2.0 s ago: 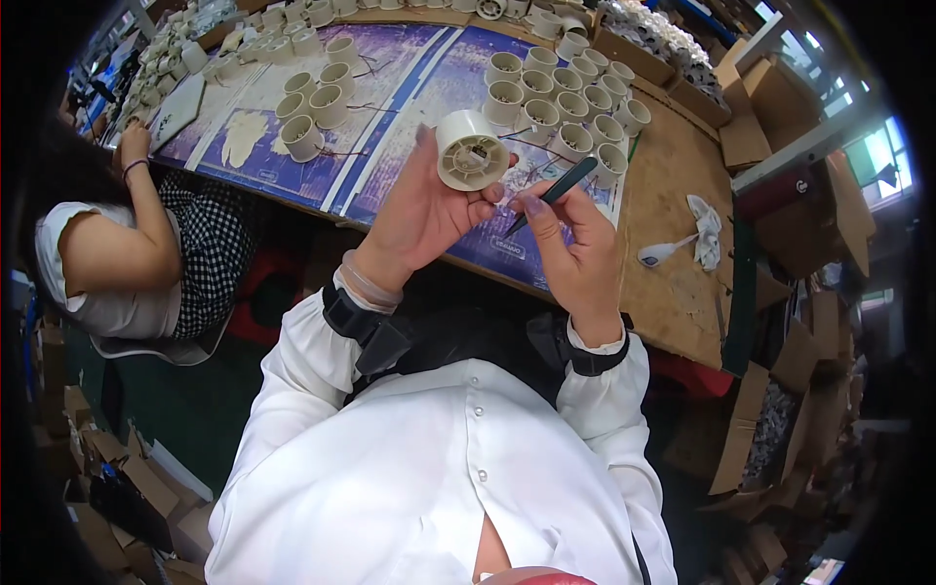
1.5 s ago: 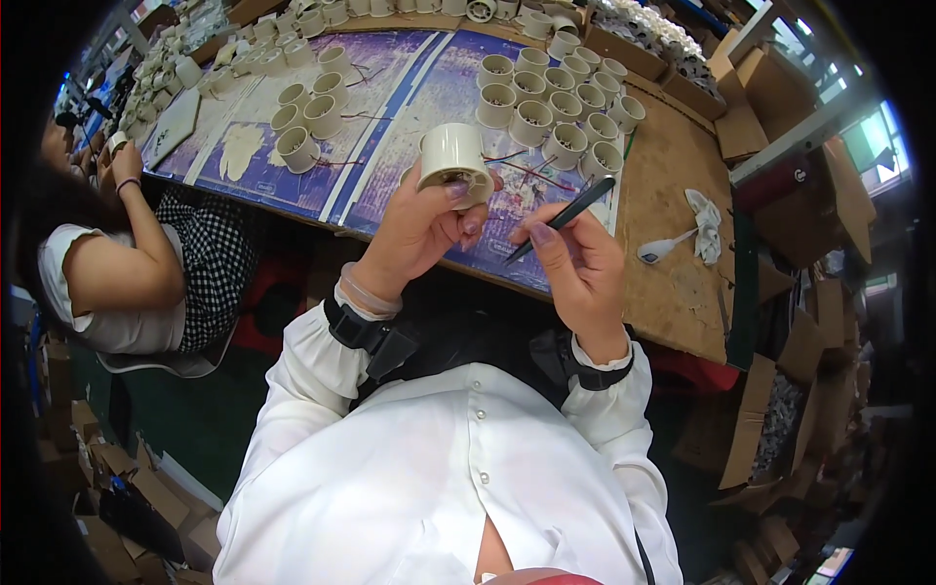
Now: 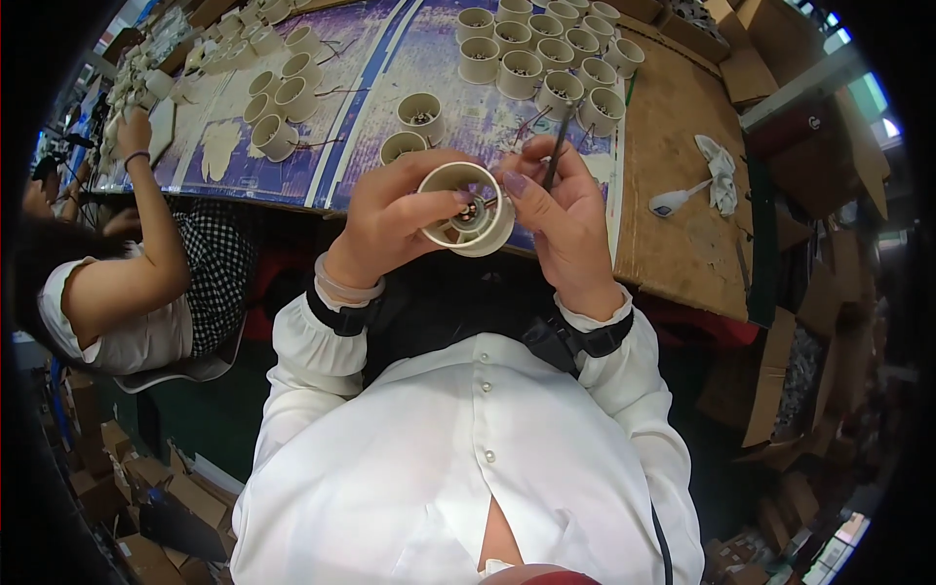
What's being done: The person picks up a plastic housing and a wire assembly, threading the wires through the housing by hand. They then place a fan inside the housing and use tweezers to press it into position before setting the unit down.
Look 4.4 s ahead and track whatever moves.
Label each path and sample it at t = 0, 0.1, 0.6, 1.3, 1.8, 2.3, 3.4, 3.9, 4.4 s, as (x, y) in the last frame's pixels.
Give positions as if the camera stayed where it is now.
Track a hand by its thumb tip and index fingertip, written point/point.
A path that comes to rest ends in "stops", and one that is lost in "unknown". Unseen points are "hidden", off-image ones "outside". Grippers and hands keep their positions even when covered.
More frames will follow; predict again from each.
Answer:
cream plastic housing with wired motor: (467, 209) (471, 209) (490, 205) (469, 176) (473, 170) (466, 162) (465, 156) (448, 150) (427, 154)
dark tweezers: (554, 161) (564, 165) (576, 161) (573, 165) (584, 163) (571, 170) (561, 176) (544, 190) (553, 174)
left hand: (477, 225)/(464, 192) (477, 223)/(470, 194) (479, 213)/(481, 178) (490, 229)/(473, 149) (479, 207)/(476, 128) (425, 157)/(469, 122) (419, 141)/(462, 113) (457, 154)/(472, 126) (464, 170)/(432, 117)
right hand: (518, 175)/(526, 149) (517, 179)/(533, 147) (522, 172)/(552, 150) (523, 164)/(548, 160) (538, 159)/(561, 153) (528, 166)/(533, 147) (518, 164)/(515, 164) (493, 175)/(496, 174) (548, 168)/(546, 157)

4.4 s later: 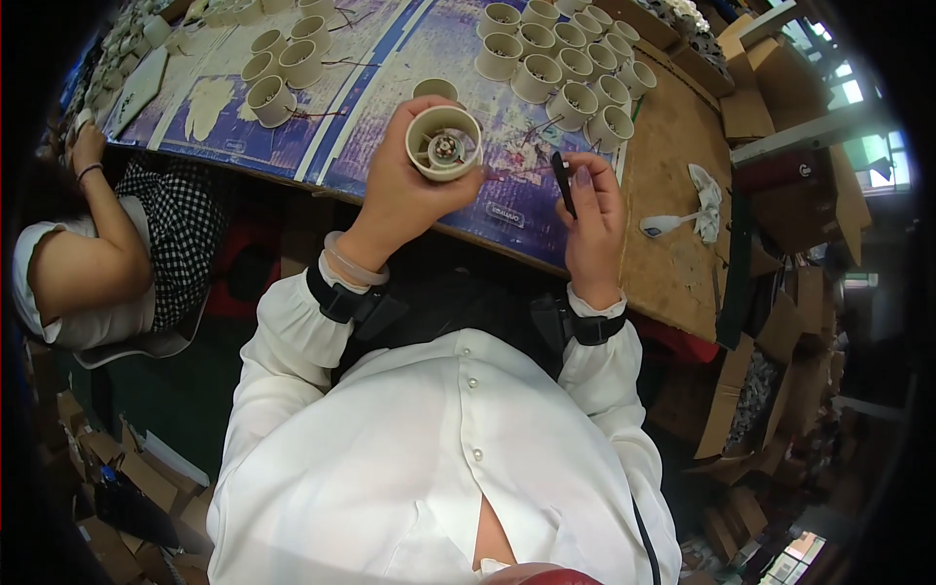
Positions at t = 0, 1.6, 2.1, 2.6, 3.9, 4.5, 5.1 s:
cream plastic housing with wired motor: (443, 143) (491, 187) hidden hidden (487, 179) stops
left hand: (479, 167)/(455, 107) (506, 216)/(500, 157) unknown
right hand: (560, 178)/(559, 166) (532, 187)/(544, 179) (523, 188)/(536, 181) (519, 184)/(532, 173) (519, 182)/(533, 175) (519, 181)/(532, 173) (514, 187)/(528, 178)

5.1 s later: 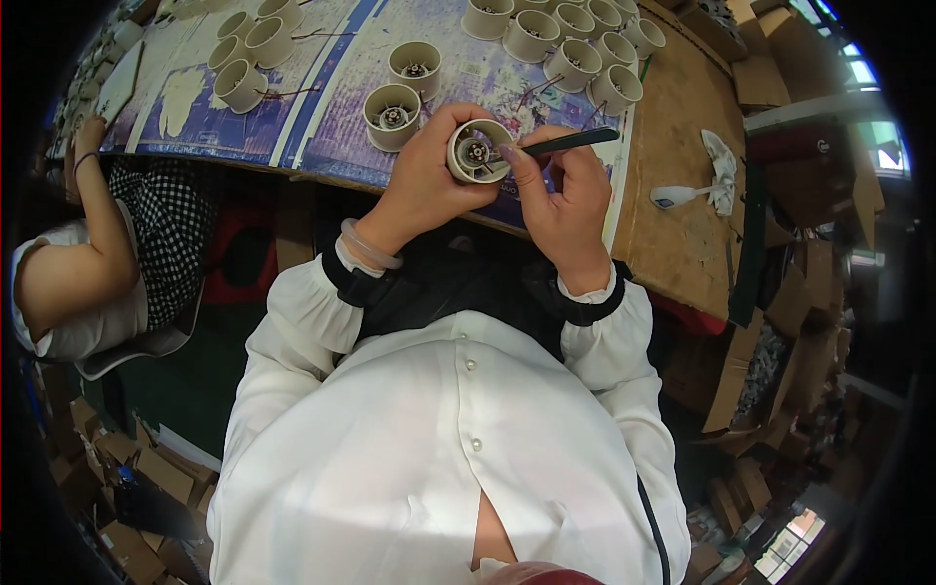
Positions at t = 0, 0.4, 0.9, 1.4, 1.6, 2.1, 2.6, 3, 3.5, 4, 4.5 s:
cream plastic housing with wired motor: (480, 152) (483, 147) (506, 138) (512, 131) (505, 146) (262, 66) outside outside outside outside (298, 208)
dark tweezers: (554, 146) (549, 137) (598, 128) (656, 85) (655, 69) (647, 106) (624, 156) (601, 153) (592, 145) (566, 119) (562, 112)
left hand: (499, 183)/(486, 120) (503, 175)/(491, 116) (518, 173)/(511, 113) (519, 167)/(519, 107) (517, 184)/(522, 124) (327, 89)/(284, 19) outside outside outside outside (355, 237)/(306, 173)
right hand: (508, 153)/(524, 142) (510, 145)/(526, 135) (566, 137)/(573, 126) (632, 86)/(635, 73) (633, 79)/(636, 67) (619, 112)/(626, 100) (592, 163)/(601, 144) (567, 157)/(576, 154) (568, 151)/(576, 148) (570, 139)/(571, 129) (575, 138)/(591, 125)

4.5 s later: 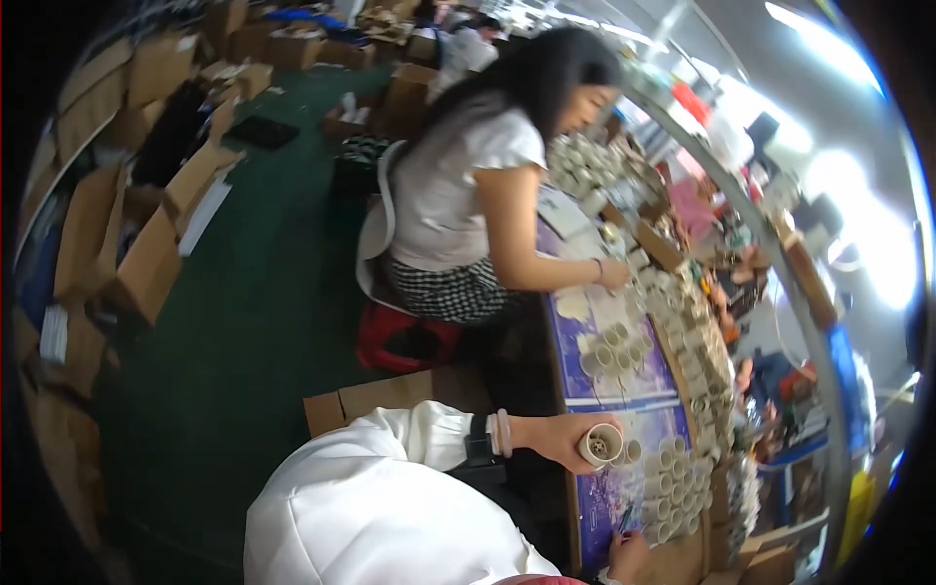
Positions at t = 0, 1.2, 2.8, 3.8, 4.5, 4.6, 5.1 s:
cream plastic housing with wired motor: (601, 443) (590, 487) (614, 512) stops
left hand: (595, 470)/(621, 444) (573, 509)/(607, 485) (599, 527)/(633, 493) (615, 525)/(639, 487) (580, 507)/(611, 475) (568, 491)/(597, 460) (433, 367)/(437, 342)
right hand: (618, 536)/(627, 538) (578, 537)/(602, 531) (602, 546)/(611, 539) (593, 552)/(599, 545) (575, 522)/(581, 515) (568, 512)/(573, 504) (502, 427)/(503, 407)

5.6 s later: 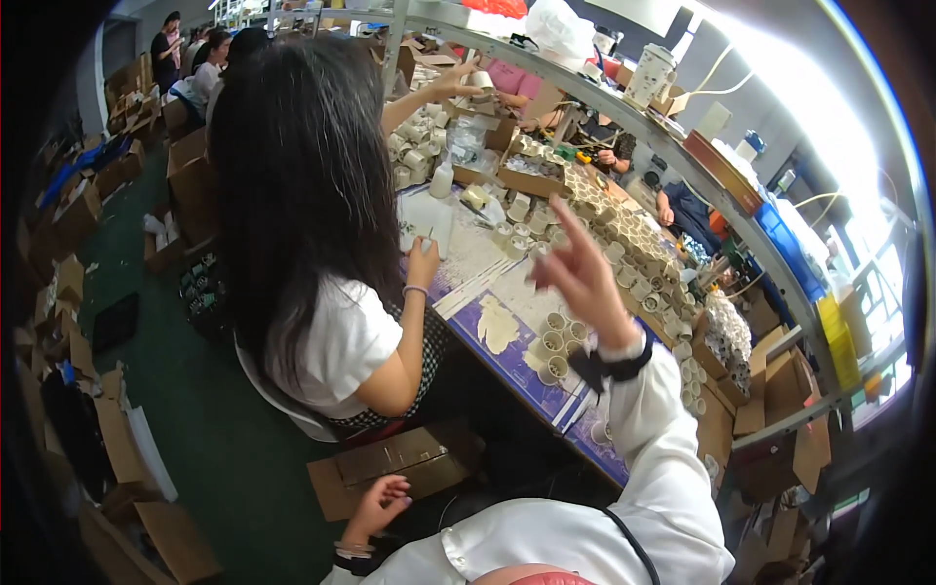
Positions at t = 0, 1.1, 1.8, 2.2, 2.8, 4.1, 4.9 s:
left hand: (405, 499)/(399, 479) (395, 487)/(398, 478) (377, 470)/(378, 468) (375, 478)/(379, 472) (371, 499)/(379, 490) (419, 501)/(397, 469) (427, 516)/(415, 495)
right hand: (541, 261)/(553, 202) (522, 87)/(521, 76) (537, 68)/(539, 53) unknown

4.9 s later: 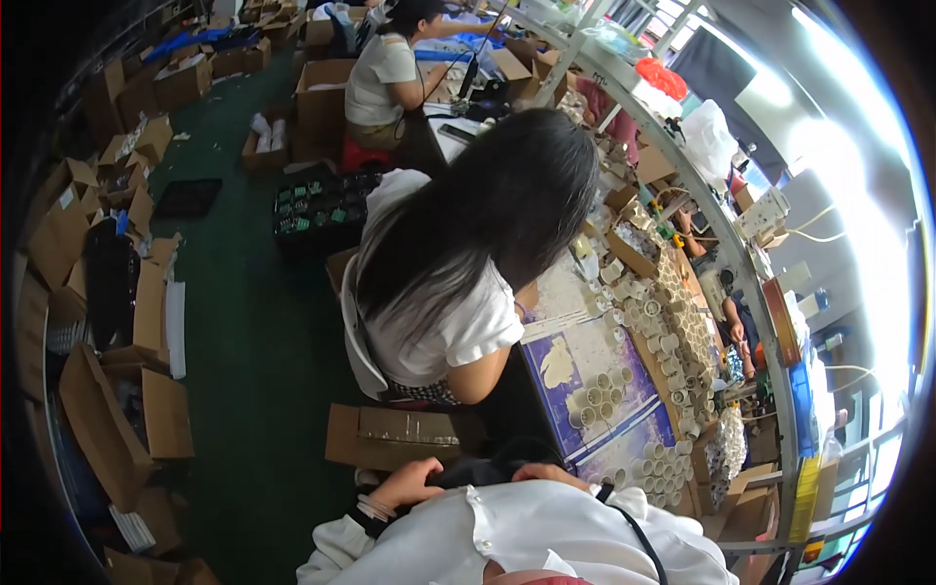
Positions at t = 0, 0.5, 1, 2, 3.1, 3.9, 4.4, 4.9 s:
left hand: (444, 494)/(440, 473) (471, 527)/(469, 508) (528, 516)/(528, 508) (521, 519)/(528, 508) (589, 515)/(593, 507) (588, 511)/(593, 503) (558, 569)/(562, 525) (586, 562)/(600, 536)
right hand: (522, 491)/(517, 483) (553, 539)/(548, 528) (572, 562)/(571, 551) (571, 566)/(576, 557) (586, 563)/(587, 560) (591, 555)/(594, 552) outside outside

